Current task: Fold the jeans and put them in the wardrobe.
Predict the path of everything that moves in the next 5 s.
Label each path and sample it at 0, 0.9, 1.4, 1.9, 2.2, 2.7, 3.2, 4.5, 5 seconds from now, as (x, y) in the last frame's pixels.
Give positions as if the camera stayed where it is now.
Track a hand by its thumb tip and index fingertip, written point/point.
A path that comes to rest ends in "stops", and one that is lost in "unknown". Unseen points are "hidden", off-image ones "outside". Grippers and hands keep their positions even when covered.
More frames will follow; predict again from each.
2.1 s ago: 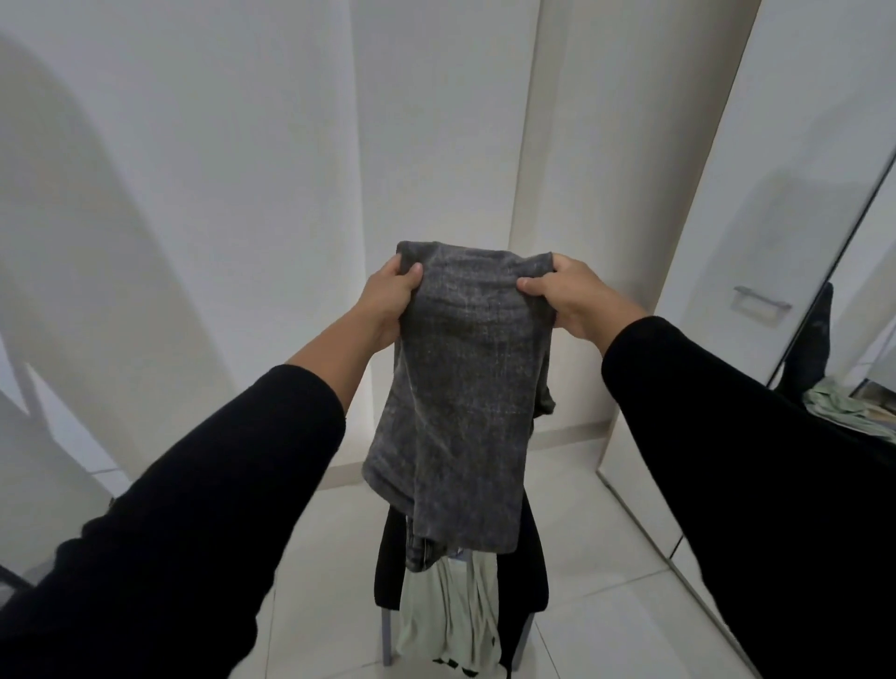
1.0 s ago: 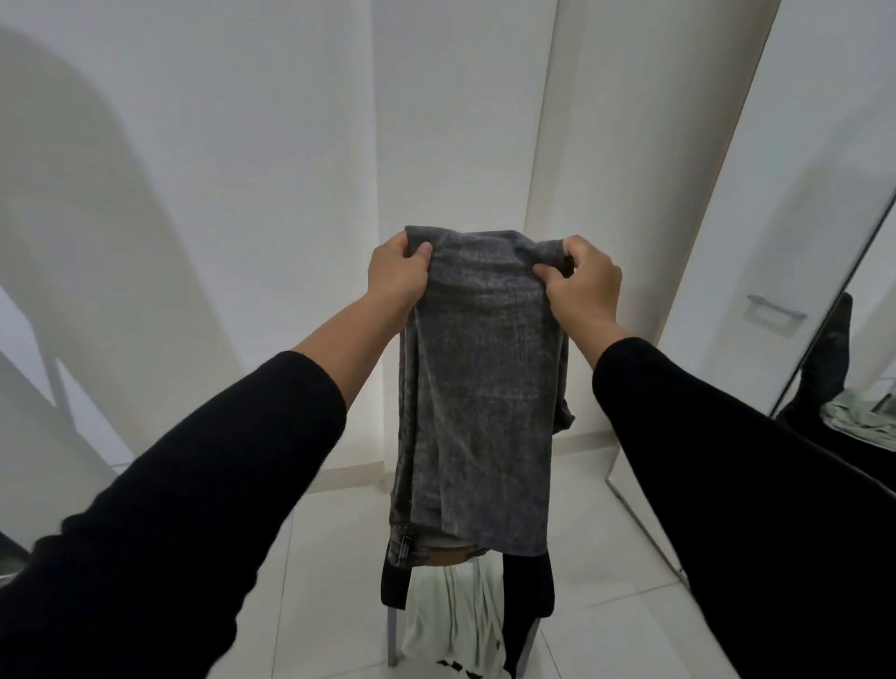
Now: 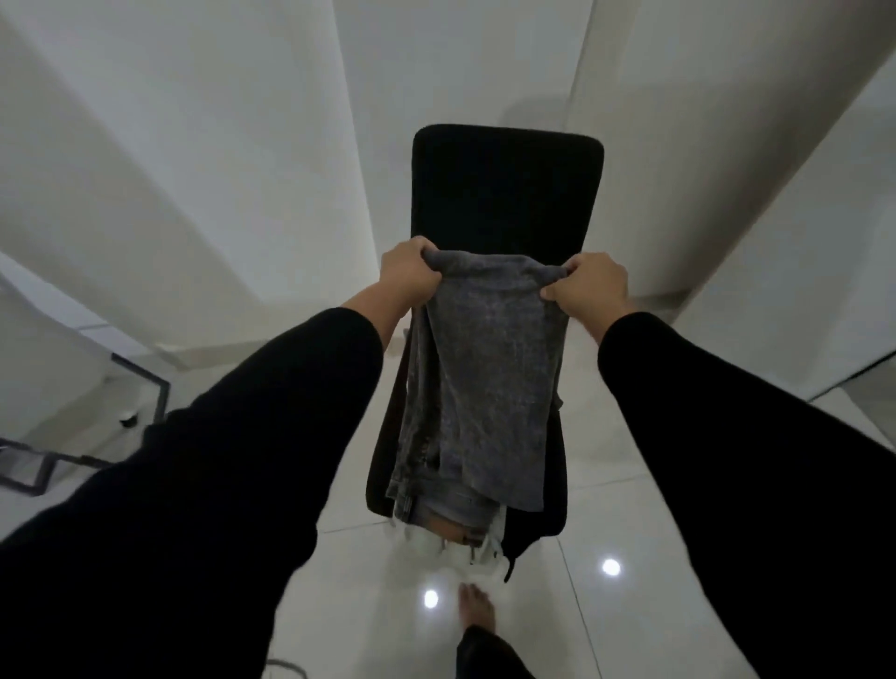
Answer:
dark grey jeans: (483, 392) (470, 396) (472, 397) (483, 377) (483, 375) (482, 376) (482, 378) (462, 434) (454, 442)
left hand: (438, 268)/(438, 257) (442, 322)/(445, 309) (471, 307)/(468, 297) (491, 273)/(491, 267) (493, 276)/(493, 269) (492, 280)/(493, 274) (494, 282)/(495, 276) (438, 484)/(451, 477) (440, 502)/(428, 491)
right hand: (542, 286)/(554, 282) (522, 350)/(532, 340) (492, 376)/(526, 353) (508, 373)/(524, 371) (501, 368)/(507, 359) (472, 445)/(480, 412) (445, 419)/(452, 406) (496, 469)/(503, 474) (460, 481)/(467, 454)

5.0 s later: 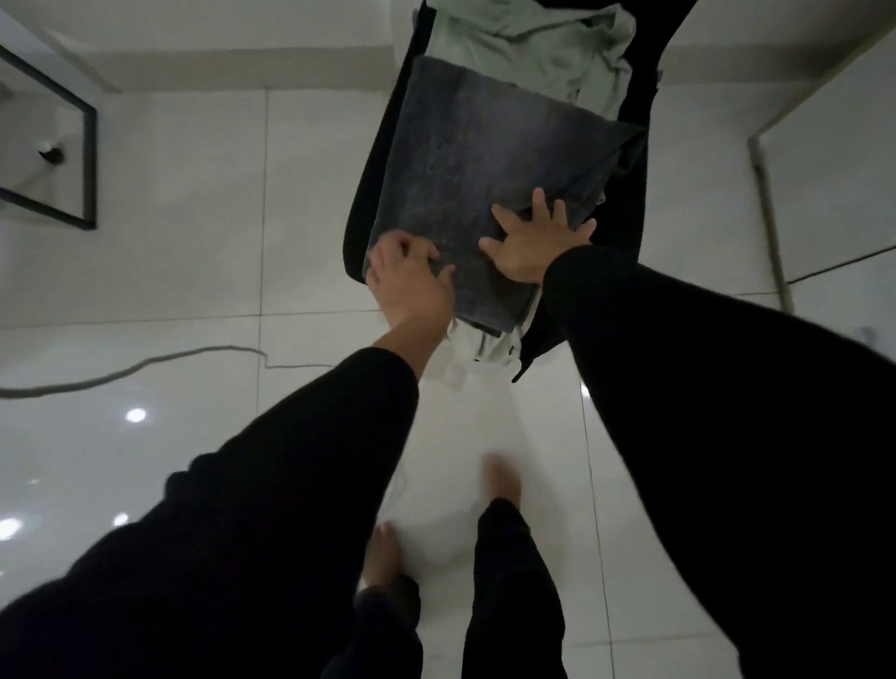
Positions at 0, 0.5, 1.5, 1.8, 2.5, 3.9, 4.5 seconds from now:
dark grey jeans: (483, 175) (484, 187) hidden hidden hidden outside hidden
left hand: (449, 269)/(432, 252) (429, 262)/(436, 286) outside/(546, 68) unknown
right hand: (483, 239)/(499, 203) (505, 156)/(552, 109) outside unknown

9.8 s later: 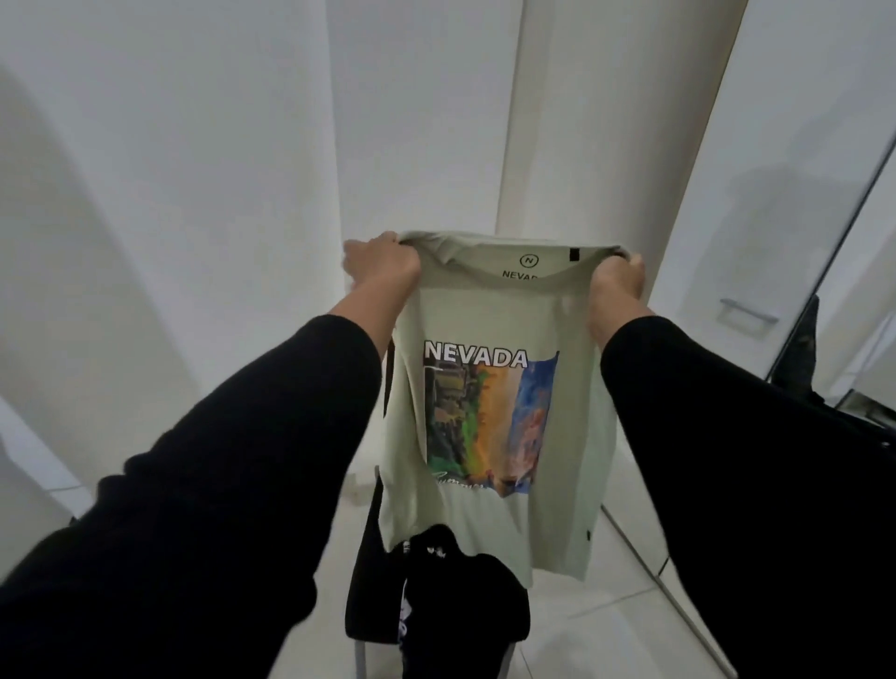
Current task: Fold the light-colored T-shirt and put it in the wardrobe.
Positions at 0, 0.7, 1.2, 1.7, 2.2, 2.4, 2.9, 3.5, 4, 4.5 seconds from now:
pale green Nevada T-shirt: (490, 413) (463, 431) (453, 425) (432, 462) (419, 428) (413, 417) (427, 464) (441, 374) (443, 369) (436, 588)
left hand: (385, 252)/(391, 244) (384, 255)/(386, 253) (374, 261)/(398, 255) (355, 261)/(392, 264) (366, 267)/(402, 273) (358, 265)/(394, 272) (374, 271)/(409, 278) (403, 256)/(426, 265) (409, 316)/(427, 329) (406, 545)/(426, 563)
right hand: (619, 271)/(617, 255) (593, 299)/(592, 303) (552, 285)/(532, 278) (525, 275)/(507, 271) (525, 267)/(508, 266) (528, 261)/(488, 266) (495, 267)/(465, 283) (485, 257)/(465, 270) (474, 313)/(460, 328) (472, 555)/(461, 578)

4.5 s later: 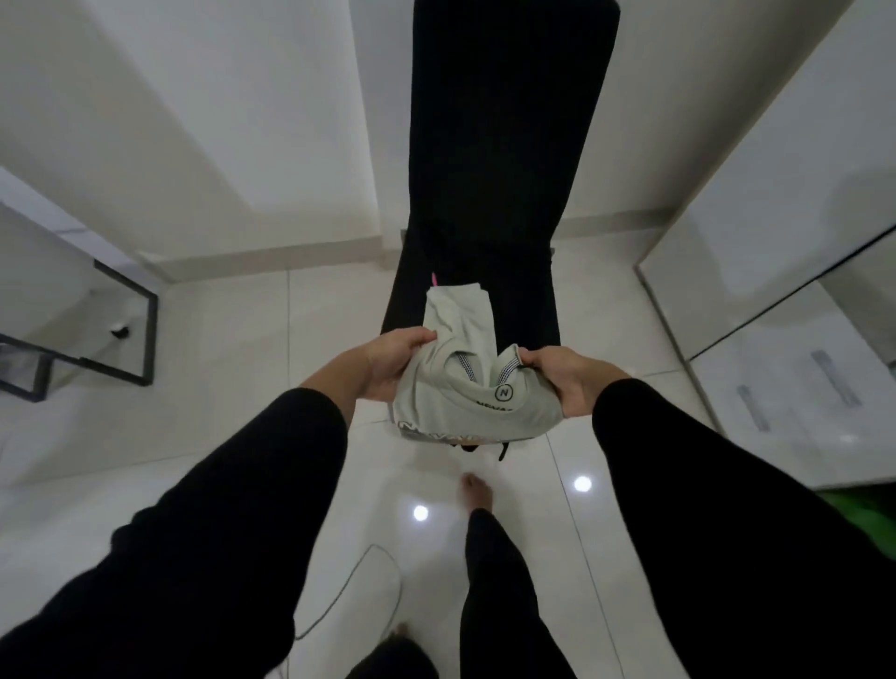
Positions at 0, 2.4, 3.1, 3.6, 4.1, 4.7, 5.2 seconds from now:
pale green Nevada T-shirt: (469, 385) (607, 301) outside outside outside outside outside
left hand: (435, 337)/(458, 358) (557, 292)/(564, 286) outside outside outside outside outside
right hand: (517, 354)/(501, 379) (683, 310)/(707, 280) outside outside outside outside outside

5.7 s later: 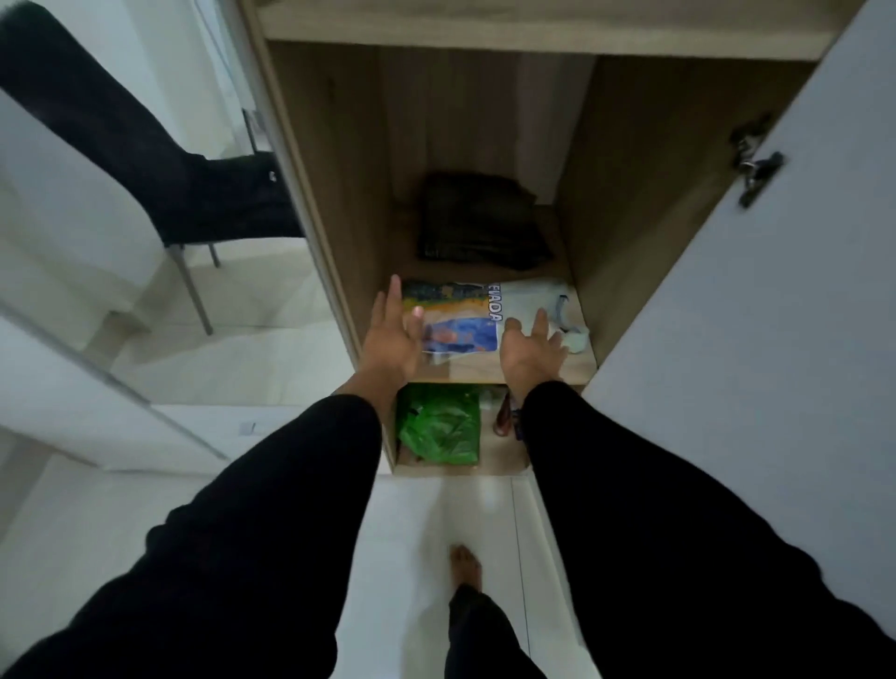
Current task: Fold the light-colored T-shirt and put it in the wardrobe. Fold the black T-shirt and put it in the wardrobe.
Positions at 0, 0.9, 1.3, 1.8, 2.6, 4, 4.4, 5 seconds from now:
left hand: (415, 304)/(390, 273) outside unknown
right hand: (512, 321)/(539, 312) outside unknown

